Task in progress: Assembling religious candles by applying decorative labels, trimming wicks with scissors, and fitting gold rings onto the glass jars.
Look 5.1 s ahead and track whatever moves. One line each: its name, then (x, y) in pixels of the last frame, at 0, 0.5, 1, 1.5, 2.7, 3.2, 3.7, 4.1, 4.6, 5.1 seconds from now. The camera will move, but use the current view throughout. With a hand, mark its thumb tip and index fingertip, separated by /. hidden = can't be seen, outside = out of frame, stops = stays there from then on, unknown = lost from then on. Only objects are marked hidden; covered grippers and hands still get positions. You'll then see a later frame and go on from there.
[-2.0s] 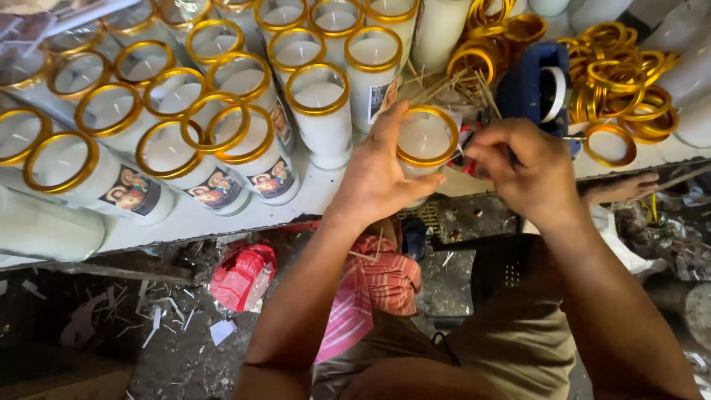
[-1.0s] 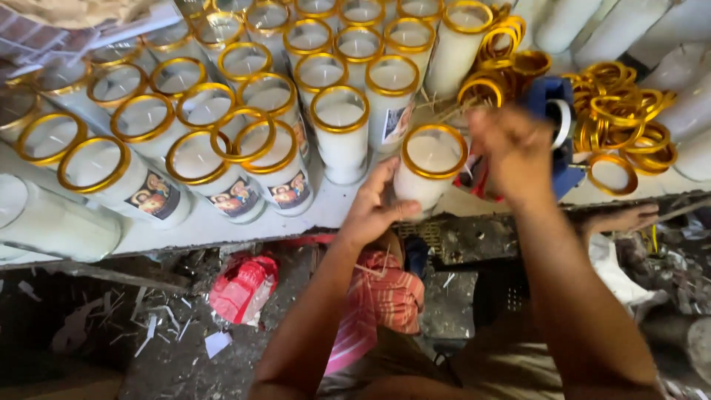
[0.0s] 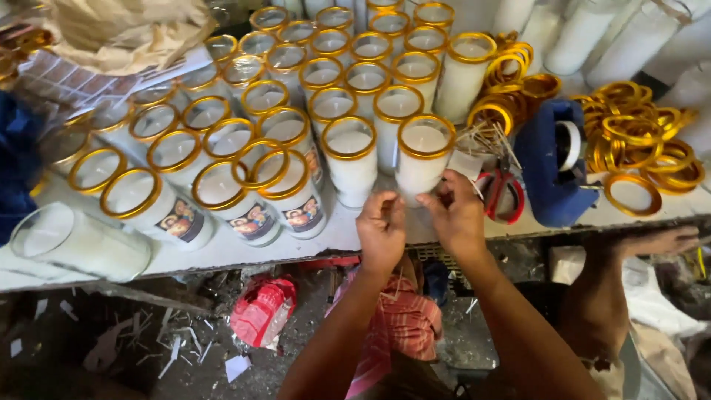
white glass jar candle with gold rim: (422, 158) (424, 154) (425, 152) (423, 147) (430, 149) (430, 149) (442, 140) (454, 111) stops
white glass jar candle: (638, 44) (638, 44) (638, 44) (638, 44) (636, 41) (648, 48) (601, 100) (477, 189) (448, 175) (439, 174)
wooden wick holder stick: hidden hidden hidden hidden (665, 7) (614, 51) (552, 104) (492, 156) (456, 158) (449, 156)
left hand: (402, 199)/(400, 195) (448, 278)/(453, 271) (410, 256)/(418, 244) (435, 297)/(441, 287) (440, 210)/(447, 191) (436, 204)/(441, 188) (440, 196)/(435, 179) (433, 197)/(426, 165) (455, 220)/(421, 164) (451, 216)/(416, 157)
right hand: (419, 196)/(443, 173) (423, 191)/(448, 172) (424, 187)/(446, 170) (422, 189)/(444, 172) (651, 52)/(681, 12) (662, 45)/(690, 37) (634, 125)/(666, 140) (505, 204)/(515, 189) (521, 195)/(523, 178) (496, 205)/(512, 186)

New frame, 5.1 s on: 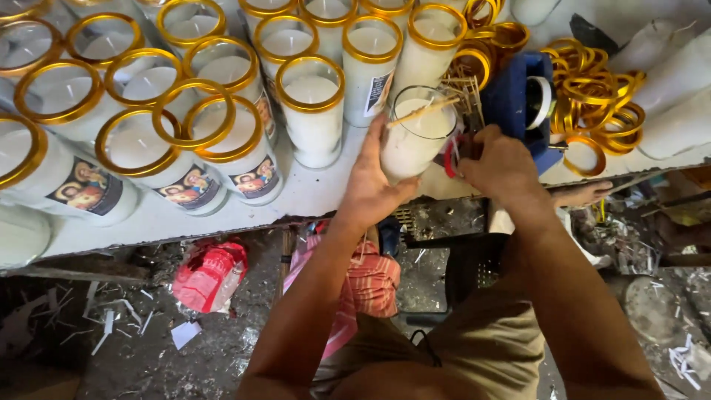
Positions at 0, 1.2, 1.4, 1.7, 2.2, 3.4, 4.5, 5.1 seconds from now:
white glass jar candle: (416, 133) (406, 145) (409, 147) (403, 143) (410, 143) (429, 133) (391, 216) (375, 214)
gold ring: (584, 157) hidden hidden hidden hidden (577, 150) (406, 223) (395, 180)
red-handled scissors: (455, 150) (530, 187) (511, 171) (487, 169) (498, 165) (466, 175) stops
wooden wick holder stick: (422, 112) (438, 121) (437, 122) (435, 109) (434, 112) hidden hidden hidden
left hand: (421, 180)/(384, 112) (428, 190)/(394, 129) (425, 191)/(394, 131) (423, 188)/(392, 129) (424, 188)/(393, 128) (429, 183)/(397, 127) (384, 245)/(381, 220) (336, 218)/(391, 231)
right hand: (461, 166)/(476, 145) (526, 230)/(522, 151) (515, 197)/(507, 138) (498, 201)/(490, 148) (512, 182)/(492, 136) (576, 155)/(578, 139) (424, 248)/(432, 190) (396, 207)/(403, 160)

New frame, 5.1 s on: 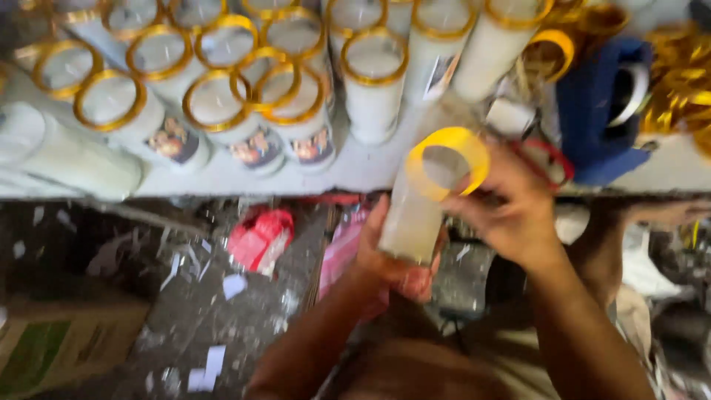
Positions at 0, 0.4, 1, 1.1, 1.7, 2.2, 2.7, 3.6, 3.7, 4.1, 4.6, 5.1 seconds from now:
white glass jar candle: (422, 194) (419, 208) (403, 195) (406, 205) (460, 139) (465, 134) (464, 136) (465, 129) stops
gold ring: (448, 163) (428, 173) (432, 195) (443, 174) (589, 137) (476, 112) (473, 117) (477, 108) stops
strip of clear tape: hidden hidden hidden hidden hidden hidden hidden (701, 143) (700, 197) (652, 194) (635, 175) (539, 187)
left hand: (382, 196)/(436, 215) (389, 208)/(428, 228) (369, 205)/(420, 208) (371, 210)/(421, 214) (468, 187)/(445, 122) (489, 159)/(455, 75) (485, 159)/(461, 87) (622, 238)/(635, 189) (635, 226)/(649, 179) (629, 235)/(636, 200) (618, 246)/(618, 194) (499, 180)/(507, 178)
right hand: (445, 190)/(459, 142) (453, 174)/(469, 145) (440, 223)/(458, 161) (456, 192)/(466, 167) (610, 116)/(612, 104) (491, 88)/(488, 75) (495, 93)/(484, 82) (700, 163)/outside outside (652, 194)/(674, 179) (642, 169)/(635, 137) (584, 218)/(592, 183)

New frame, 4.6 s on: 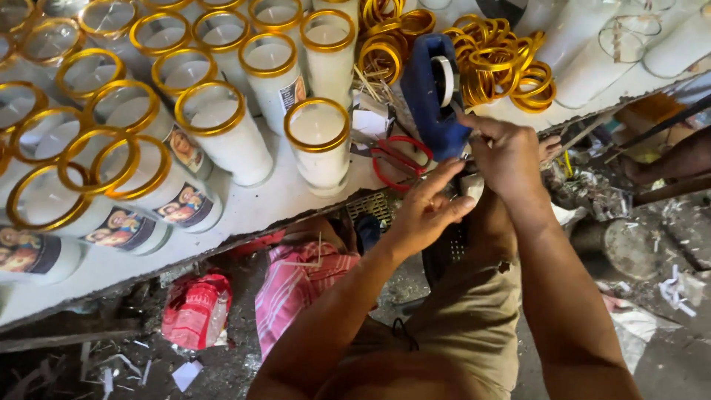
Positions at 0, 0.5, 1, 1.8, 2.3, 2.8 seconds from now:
strip of clear tape: (463, 142) (378, 179) (358, 176) (372, 177) (369, 135) (341, 157)
left hand: (469, 204)/(458, 161) (346, 183)/(350, 180) (265, 143)/(271, 137) (350, 137)/(295, 94) (345, 148)/(304, 94) (353, 171)/(283, 107)
right hand: (470, 136)/(454, 113) (421, 193)/(414, 163) (414, 191)/(413, 161) (399, 207)/(395, 183) (389, 131)/(394, 116) (346, 188)/(338, 155)

